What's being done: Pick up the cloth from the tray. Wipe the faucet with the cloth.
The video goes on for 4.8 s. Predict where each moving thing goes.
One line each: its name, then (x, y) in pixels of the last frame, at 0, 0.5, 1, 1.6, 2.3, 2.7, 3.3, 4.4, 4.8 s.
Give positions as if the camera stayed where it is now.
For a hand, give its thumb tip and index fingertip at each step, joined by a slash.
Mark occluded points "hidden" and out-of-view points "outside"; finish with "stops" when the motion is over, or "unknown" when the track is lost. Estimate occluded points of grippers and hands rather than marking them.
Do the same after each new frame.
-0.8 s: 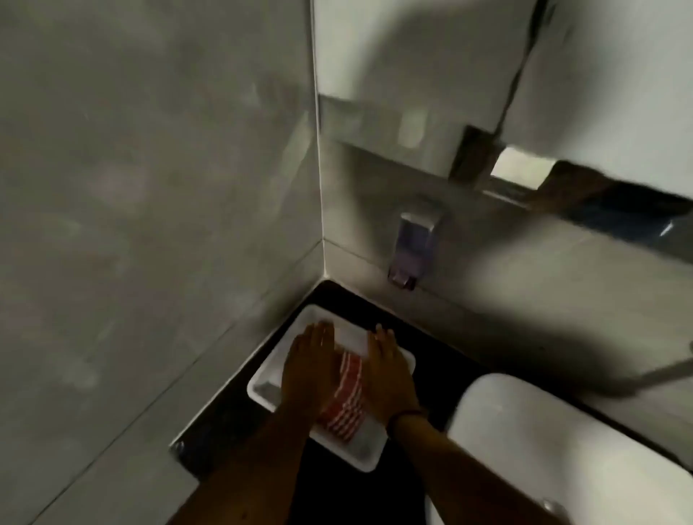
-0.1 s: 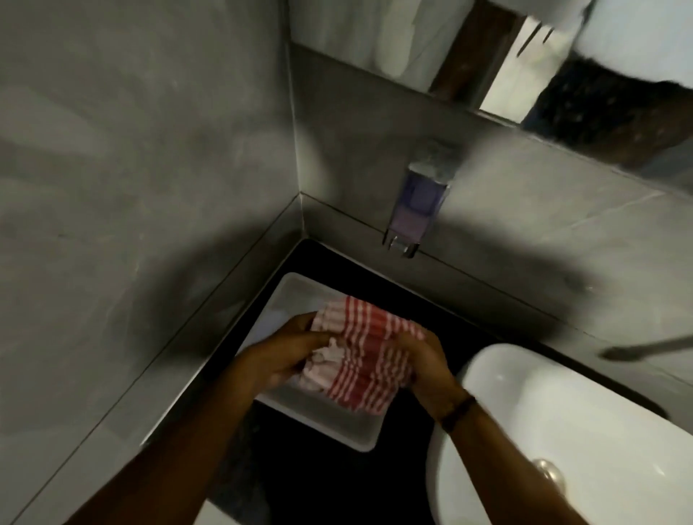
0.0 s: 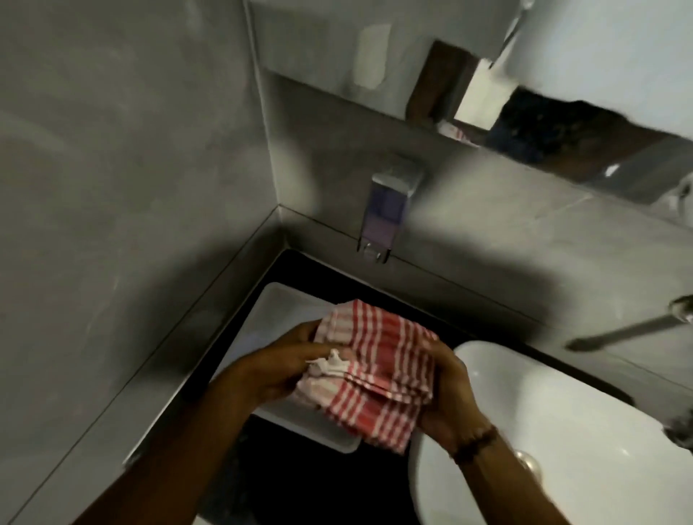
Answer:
red and white checked cloth: (371, 373) outside outside outside outside (662, 342) outside outside outside
left hand: (351, 352)/(360, 330) (497, 429)/(456, 358) (501, 414)/(456, 364) (501, 442)/(467, 379) (497, 439)/(468, 373) (494, 438)/(465, 373) (502, 440)/(465, 373) (507, 430)/(463, 377) (504, 431)/(465, 375)
right hand: (408, 344)/(385, 334) outside outside outside/(688, 335) (683, 368)/(679, 327) outside/(662, 305) outside outside outside

